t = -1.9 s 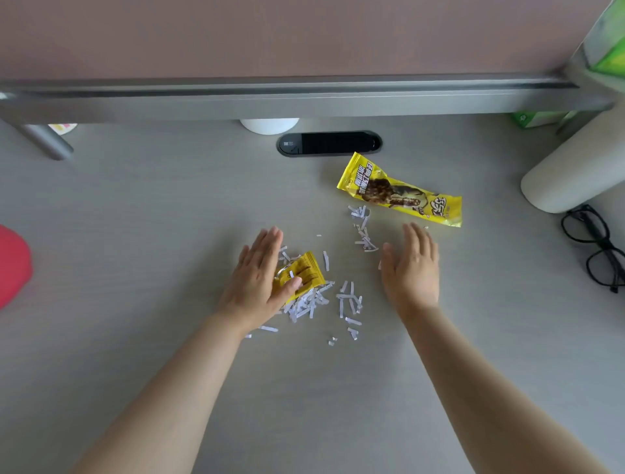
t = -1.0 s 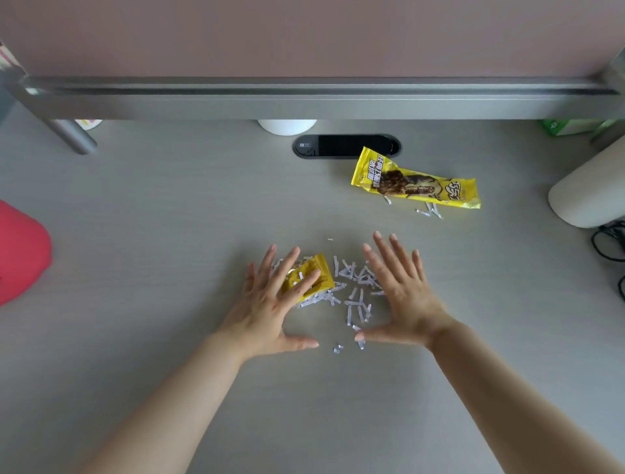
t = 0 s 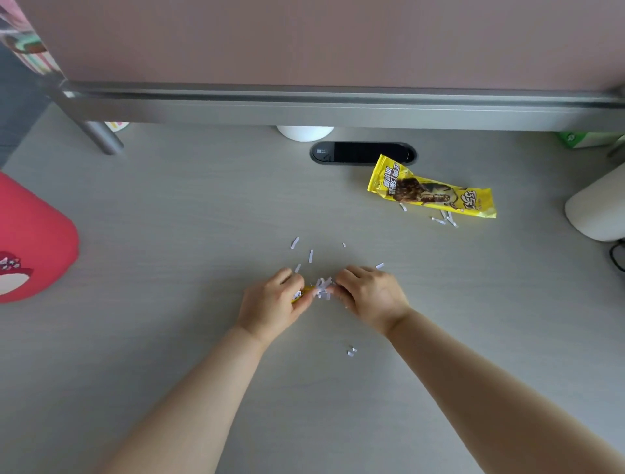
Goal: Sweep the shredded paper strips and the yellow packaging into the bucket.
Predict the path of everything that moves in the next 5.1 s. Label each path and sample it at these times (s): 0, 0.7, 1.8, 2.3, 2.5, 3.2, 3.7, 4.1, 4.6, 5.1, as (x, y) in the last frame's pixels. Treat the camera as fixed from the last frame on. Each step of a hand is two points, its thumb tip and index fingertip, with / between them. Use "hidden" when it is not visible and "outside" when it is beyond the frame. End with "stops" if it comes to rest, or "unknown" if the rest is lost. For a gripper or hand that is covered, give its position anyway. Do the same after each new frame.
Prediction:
small yellow snack packet: (304, 291) outside outside stops
long yellow ice cream wrapper: (431, 193) (431, 193) (431, 193) (431, 193) (431, 193) (431, 193) (419, 196) (347, 248) (346, 251) (342, 251)
shredded white paper strips: (322, 288) (76, 188) hidden (330, 287) (330, 287) (330, 287) (333, 288) (327, 288) (355, 296) (355, 296)
left hand: (311, 285)/(291, 297) outside outside outside outside (337, 304)/(316, 259) (344, 271)/(320, 242) (337, 278)/(319, 236) (345, 264)/(327, 244) (342, 260)/(327, 234)
right hand: (329, 279)/(345, 289) outside outside outside (56, 187)/(67, 185) (378, 287)/(395, 249) (419, 219)/(422, 188) (375, 289)/(358, 266) (445, 225)/(477, 207) (395, 205)/(402, 184)

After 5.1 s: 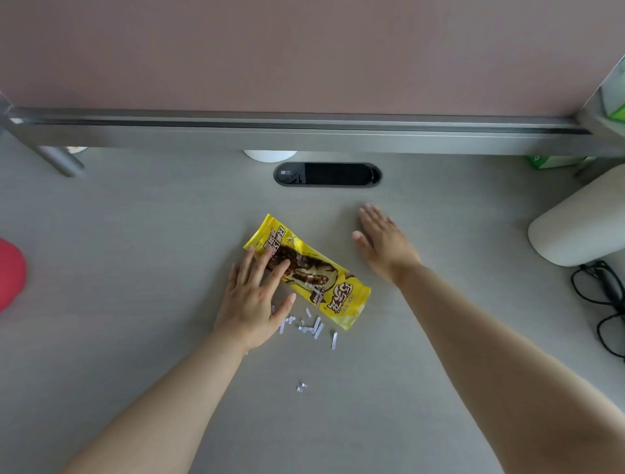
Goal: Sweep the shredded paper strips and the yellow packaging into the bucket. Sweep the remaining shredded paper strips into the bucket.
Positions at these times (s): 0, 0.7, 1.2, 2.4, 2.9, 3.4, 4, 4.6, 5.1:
long yellow ice cream wrapper: (309, 273) (289, 289) (253, 320) (197, 316) (49, 303) outside outside stops
shredded white paper strips: (308, 326) (283, 321) (311, 324) (270, 320) (273, 325) stops
left hand: (294, 289)/(285, 260) (271, 280)/(256, 282) (252, 325)/(255, 287) (222, 331)/(209, 327) (88, 284)/(91, 306) outside outside outside (101, 324)/(120, 301)
right hand: (355, 230)/(364, 207) (335, 278)/(327, 255) (280, 367)/(309, 272) (269, 318)/(299, 331) (171, 263)/(209, 292) outside outside outside (218, 279)/(206, 269)

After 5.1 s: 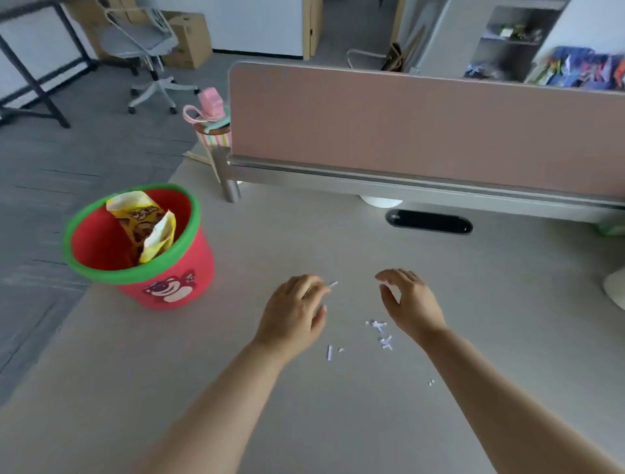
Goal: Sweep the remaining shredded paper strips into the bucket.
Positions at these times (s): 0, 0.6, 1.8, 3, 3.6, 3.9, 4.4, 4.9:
shredded white paper strips: (380, 333) (366, 331) (388, 350) (371, 337) (370, 337) (369, 339) (367, 338) (366, 345)
left hand: (321, 306)/(324, 293) (378, 352)/(359, 313) (399, 351)/(383, 303) (366, 373)/(347, 310) (362, 352)/(352, 312) (368, 357)/(363, 308) (382, 342)/(377, 337) (380, 338)/(374, 343)
right hand: (384, 287)/(376, 279) (403, 361)/(399, 321) (411, 379)/(420, 311) (393, 354)/(394, 308) (400, 350)/(391, 304) (398, 358)/(392, 312) (383, 336)/(379, 329) (386, 337)/(386, 343)

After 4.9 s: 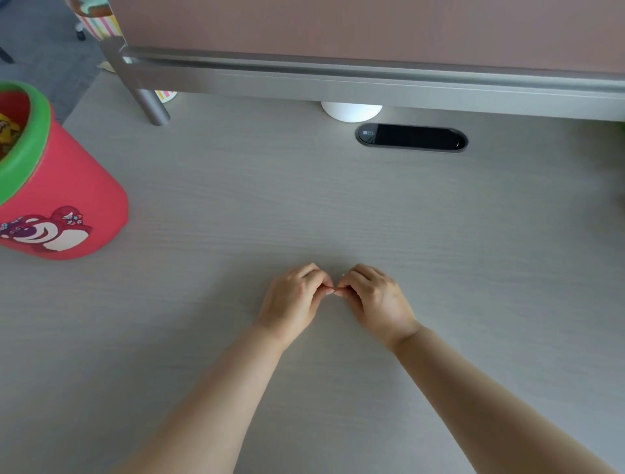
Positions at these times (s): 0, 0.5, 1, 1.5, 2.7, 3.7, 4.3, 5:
shredded white paper strips: (334, 290) (155, 192) outside hidden hidden hidden hidden hidden
left hand: (330, 283)/(326, 289) (80, 207)/(94, 215) outside outside/(5, 196) (295, 322)/(287, 295) (274, 301)/(272, 303) (291, 311)/(294, 297) (313, 296)/(315, 299)
right hand: (340, 283)/(342, 288) (166, 183)/(181, 195) outside (69, 132)/(49, 129) (345, 287)/(341, 286) (369, 277)/(365, 279) (354, 271)/(351, 272) (369, 284)/(370, 289)

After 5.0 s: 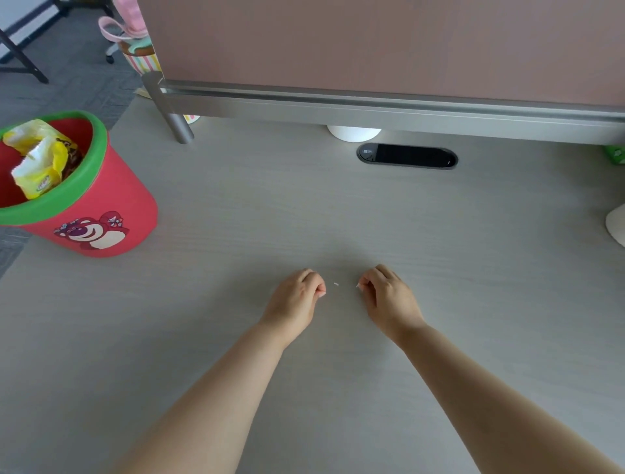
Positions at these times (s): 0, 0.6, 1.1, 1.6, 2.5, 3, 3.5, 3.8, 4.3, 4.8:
left hand: (315, 293)/(317, 296) (330, 276)/(336, 278) (285, 282)/(293, 287) (254, 296)/(259, 295) (204, 253)/(207, 255) (230, 260)/(235, 262) (229, 269)/(235, 269) (191, 236)/(191, 233) (218, 249)/(224, 250) (226, 260)/(232, 261)
right hand: (364, 284)/(366, 289) (383, 284)/(380, 289) (376, 274)/(371, 276) (342, 285)/(341, 287) (338, 253)/(332, 258) (338, 284)/(339, 285) (364, 280)/(360, 284) (346, 257)/(341, 261) (338, 289)/(336, 291) (342, 284)/(340, 284)

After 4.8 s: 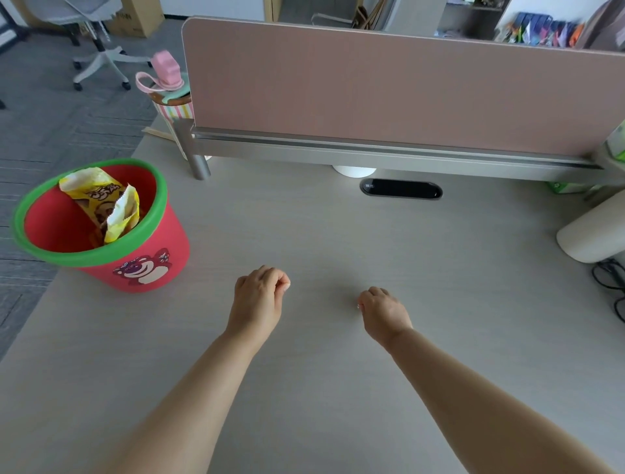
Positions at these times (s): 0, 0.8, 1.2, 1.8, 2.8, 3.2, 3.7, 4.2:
left hand: (274, 287)/(280, 288) (64, 185)/(69, 187) (45, 205)/(64, 195) (96, 232)/(96, 225) (196, 284)/(196, 278) (224, 265)/(223, 265) (209, 277)/(206, 285) (196, 285)/(200, 288)
right hand: (368, 302)/(363, 302) (150, 151)/(151, 159) (122, 173)/(103, 176) (227, 240)/(220, 236) (243, 265)/(240, 267) (262, 257)/(259, 261) (245, 269)/(244, 274) (238, 265)/(234, 268)

